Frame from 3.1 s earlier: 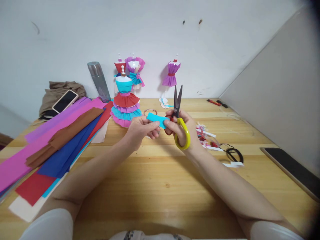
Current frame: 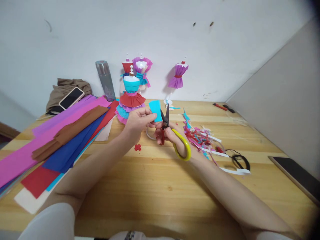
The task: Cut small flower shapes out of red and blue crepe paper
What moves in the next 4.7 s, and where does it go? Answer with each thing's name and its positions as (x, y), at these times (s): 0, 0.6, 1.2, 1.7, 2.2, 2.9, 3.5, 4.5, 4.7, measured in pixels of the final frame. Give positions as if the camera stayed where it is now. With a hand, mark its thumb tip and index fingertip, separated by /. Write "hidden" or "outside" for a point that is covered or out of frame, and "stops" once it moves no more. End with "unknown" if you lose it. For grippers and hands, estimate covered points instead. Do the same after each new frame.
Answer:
scissors with yellow and red handles: (166, 127) (177, 120) (185, 115) (187, 115) (183, 113) (182, 114) (183, 114) (173, 121) (166, 125)
small light blue crepe paper piece: (156, 111) (162, 118) (170, 123) (172, 126) (167, 118) (167, 123) (168, 123) (157, 117) (150, 122)
left hand: (161, 115)/(152, 118) (164, 124)/(158, 125) (169, 121)/(165, 134) (174, 129)/(169, 139) (163, 119)/(160, 124) (169, 124)/(162, 132) (167, 129)/(162, 131) (162, 120)/(155, 122) (155, 123)/(149, 128)
right hand: (164, 129)/(157, 130) (164, 125)/(167, 118) (170, 125)/(172, 115) (172, 127)/(169, 114) (181, 113)/(173, 114) (168, 119)/(173, 114) (167, 120)/(174, 114) (165, 123)/(162, 120) (165, 125)/(157, 127)

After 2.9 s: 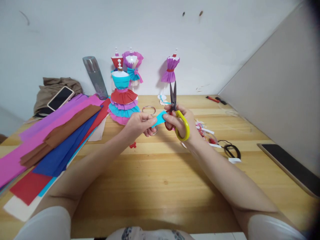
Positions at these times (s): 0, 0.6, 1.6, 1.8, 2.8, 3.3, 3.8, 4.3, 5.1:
scissors with yellow and red handles: (174, 109) (175, 108) (165, 116) (159, 121) (155, 147) (155, 148) (153, 147) stops
small light blue crepe paper piece: (159, 119) (160, 119) (149, 113) (142, 119) (144, 122) stops
left hand: (161, 120)/(154, 128) (160, 125)/(154, 127) (154, 116)/(148, 119) (147, 120)/(142, 125) (146, 124)/(142, 129) (146, 126)/(145, 131) stops
right hand: (160, 115)/(165, 109) (159, 116)/(166, 109) (156, 118)/(155, 116) (157, 121)/(150, 123) (150, 151)/(146, 149) (149, 153)/(147, 151) (148, 154)/(148, 154) unknown

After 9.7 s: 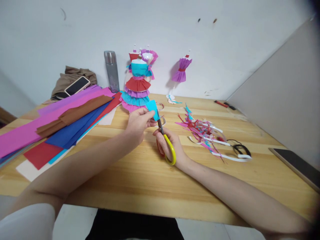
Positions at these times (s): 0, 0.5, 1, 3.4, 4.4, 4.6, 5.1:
left hand: (162, 109)/(151, 116) (162, 112)/(152, 117) (160, 116)/(154, 119) (158, 114)/(154, 118) (160, 112)/(156, 118) (160, 113)/(155, 118) (162, 114)/(155, 119)

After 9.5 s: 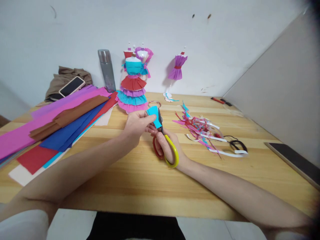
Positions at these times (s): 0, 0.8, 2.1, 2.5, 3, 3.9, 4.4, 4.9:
left hand: (158, 116)/(154, 121) (158, 113)/(152, 120) (153, 111)/(148, 117) (154, 110)/(148, 117) (152, 104)/(153, 114) (156, 112)/(150, 120) (156, 112)/(151, 119) (154, 113)/(150, 120)

